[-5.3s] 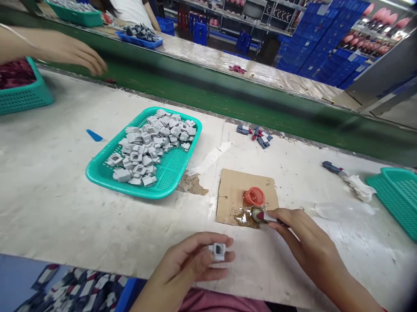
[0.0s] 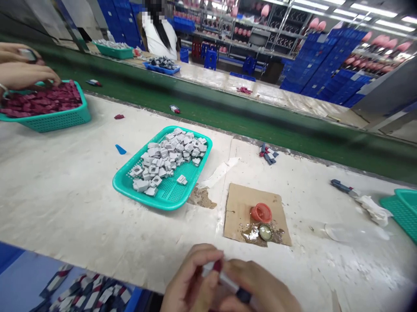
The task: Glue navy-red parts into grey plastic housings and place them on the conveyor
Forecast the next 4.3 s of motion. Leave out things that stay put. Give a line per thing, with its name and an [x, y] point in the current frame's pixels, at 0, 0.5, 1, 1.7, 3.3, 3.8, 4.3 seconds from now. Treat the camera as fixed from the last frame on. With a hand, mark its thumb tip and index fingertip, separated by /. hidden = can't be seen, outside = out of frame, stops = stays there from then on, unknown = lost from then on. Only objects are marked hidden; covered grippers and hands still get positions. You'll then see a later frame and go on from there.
navy-red plastic part: hidden [265, 152] [270, 145] [288, 174] [255, 161] stops
navy-red plastic part: [175, 109] [175, 109] [175, 109] [175, 109] hidden [302, 239] [277, 235]
grey plastic housing: [182, 180] [182, 180] [182, 180] [179, 182] [203, 233] hidden hidden

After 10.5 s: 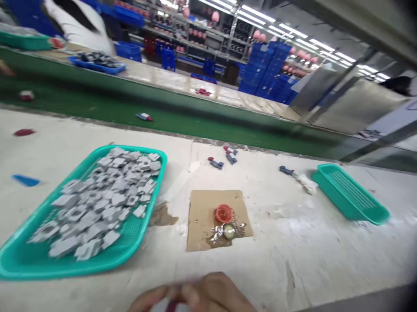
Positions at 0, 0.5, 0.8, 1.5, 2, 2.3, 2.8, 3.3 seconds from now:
navy-red plastic part: [144, 116] [144, 116] [144, 116] [178, 123] [189, 125] [191, 128] [230, 296] [260, 224]
clear plastic glue bottle: [290, 211] [290, 201] [259, 234] [258, 234] [260, 224] [273, 205] [291, 197] hidden

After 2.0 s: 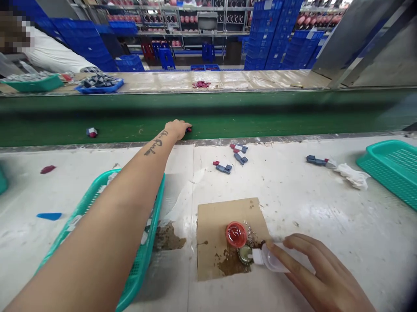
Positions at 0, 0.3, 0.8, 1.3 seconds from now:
navy-red plastic part: [188, 128] [189, 133] hidden [280, 267]
clear plastic glue bottle: [281, 258] [298, 238] [328, 263] hidden
right hand: [294, 275]/[269, 248] [291, 243]/[288, 223] unknown

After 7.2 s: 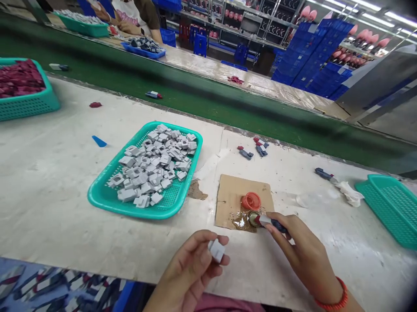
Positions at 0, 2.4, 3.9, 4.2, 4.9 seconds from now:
navy-red plastic part: [154, 94] [154, 94] [310, 222] [274, 223] [269, 221]
right hand: [271, 228]/[266, 217] [197, 263]/[180, 213] [305, 228]/[301, 212] [277, 232]/[274, 220] [274, 228]/[272, 217]

